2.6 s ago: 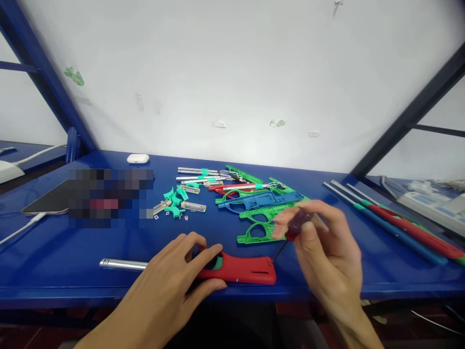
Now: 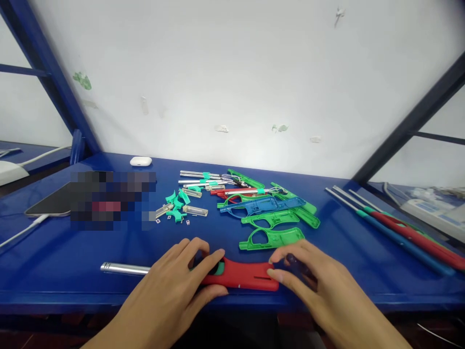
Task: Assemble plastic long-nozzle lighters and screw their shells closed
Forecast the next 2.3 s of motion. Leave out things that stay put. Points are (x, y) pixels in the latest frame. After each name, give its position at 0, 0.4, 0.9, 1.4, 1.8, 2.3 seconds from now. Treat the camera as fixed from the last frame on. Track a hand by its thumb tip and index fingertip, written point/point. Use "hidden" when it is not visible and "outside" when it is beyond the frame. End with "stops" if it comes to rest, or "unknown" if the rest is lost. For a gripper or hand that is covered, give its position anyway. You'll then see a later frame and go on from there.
dark-handled screwdriver: (298, 265) (299, 268) (298, 263) (216, 196) (198, 189) (232, 199)
left hand: (220, 284)/(226, 253) (220, 285)/(224, 254) (220, 284)/(224, 254) (221, 287)/(225, 254) (225, 290)/(225, 256) (221, 282)/(216, 245)
right hand: (272, 263)/(274, 266) (270, 265)/(272, 272) (270, 259)/(276, 273) (204, 203)/(209, 209) (189, 200)/(191, 191) (205, 200)/(217, 215)

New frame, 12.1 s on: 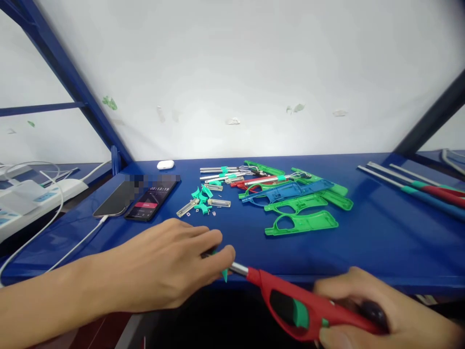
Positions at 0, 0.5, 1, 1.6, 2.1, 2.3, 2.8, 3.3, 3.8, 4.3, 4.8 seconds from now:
dark-handled screwdriver: hidden (338, 265) (314, 280) (319, 281) (319, 281) (318, 280) (315, 279) (318, 272) (368, 259) (309, 267) (305, 264)
red long-nozzle lighter body: (309, 308) (279, 252) (266, 255) (267, 254) (268, 254) (268, 254) (269, 255) (262, 247) (254, 242) (259, 254) (262, 254)
clear fuel tank: hidden hidden hidden hidden hidden hidden hidden (276, 241) (270, 236) (268, 248) (266, 244)
metal nozzle tube with wires: hidden hidden hidden hidden hidden hidden hidden hidden hidden (179, 233) (176, 247)
green plastic trigger: hidden hidden hidden hidden hidden hidden hidden hidden (237, 245) (241, 250) (244, 253)
left hand: (212, 260)/(223, 264) (209, 246)/(216, 242) (234, 261)/(248, 253) (230, 272)/(239, 265) (229, 262)/(241, 260) (237, 256)/(246, 252) (233, 260)/(242, 264) (225, 228)/(231, 234) (222, 236)/(228, 239) (233, 241)/(249, 243) (251, 246)/(260, 243)

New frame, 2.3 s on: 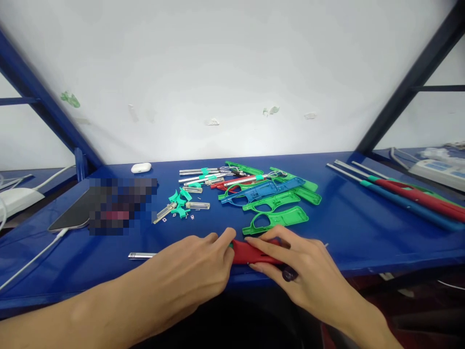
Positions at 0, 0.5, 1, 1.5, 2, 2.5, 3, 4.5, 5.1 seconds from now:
dark-handled screwdriver: (289, 273) (287, 272) (289, 266) (330, 249) (282, 262) (277, 260) (283, 255) (234, 220) (262, 267)
red long-nozzle lighter body: (246, 253) (247, 254) (239, 246) (232, 242) (236, 255) (239, 254) (242, 257) (238, 253) (231, 253)
clear fuel tank: hidden hidden (252, 240) (247, 235) (245, 247) (242, 243) (246, 241) (210, 214) (212, 212)
metal nozzle tube with wires: hidden hidden hidden hidden (151, 240) (148, 256) (149, 254) (168, 256) (188, 251)
green plastic trigger: hidden hidden hidden (216, 247) (218, 252) (221, 255) (225, 258) (222, 253) (220, 252)
left hand: (213, 259)/(224, 253) (211, 263)/(219, 266) (201, 231)/(207, 237) (199, 240)/(205, 241) (209, 244)/(225, 244) (226, 247)/(236, 243) (224, 242)/(231, 246) (175, 211)/(179, 217) (177, 252)/(194, 250)
right hand: (257, 260)/(245, 243) (255, 263)/(247, 244) (258, 256)/(253, 233) (294, 239)/(289, 229) (258, 249)/(248, 244) (267, 237)/(251, 236) (261, 238)/(253, 233) (222, 217)/(218, 216) (237, 257)/(231, 254)

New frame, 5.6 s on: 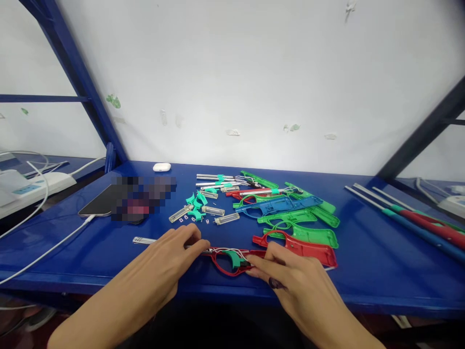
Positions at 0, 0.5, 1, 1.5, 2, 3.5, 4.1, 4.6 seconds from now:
dark-handled screwdriver: (275, 282) (275, 284) (277, 283) (276, 280) (288, 260) (288, 222) (377, 252) (364, 253)
metal nozzle tube with wires: (149, 241) (141, 244) (146, 236) (161, 236) (182, 221) (168, 220) (269, 187) (274, 190)
green plastic trigger: (234, 259) (232, 263) (232, 261) (224, 242) (225, 216) (222, 234) stops
left hand: (160, 267)/(208, 246) (157, 274)/(210, 255) (215, 248)/(215, 251) (202, 233)/(207, 234) (203, 212)/(207, 214) (193, 204)/(191, 214) (273, 198)/(274, 187) (275, 196)/(276, 185)
right hand: (263, 265)/(244, 263) (266, 270)/(241, 267) (255, 271)/(240, 262) (256, 269)/(241, 258) (249, 250)/(247, 233) (259, 208)/(252, 208) (350, 233)/(343, 236) (338, 233)/(333, 239)

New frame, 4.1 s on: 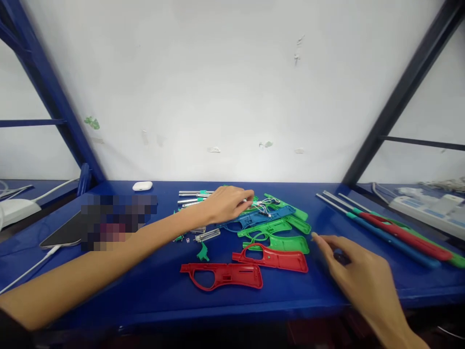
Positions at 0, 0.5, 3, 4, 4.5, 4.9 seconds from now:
dark-handled screwdriver: (340, 256) (331, 258) hidden (283, 272) (271, 263) (271, 265)
red long-nozzle lighter body: (224, 275) (224, 275) (277, 252) (267, 244) stops
left hand: (251, 211)/(253, 201) (254, 209)/(255, 199) (272, 297)/(276, 248) unknown

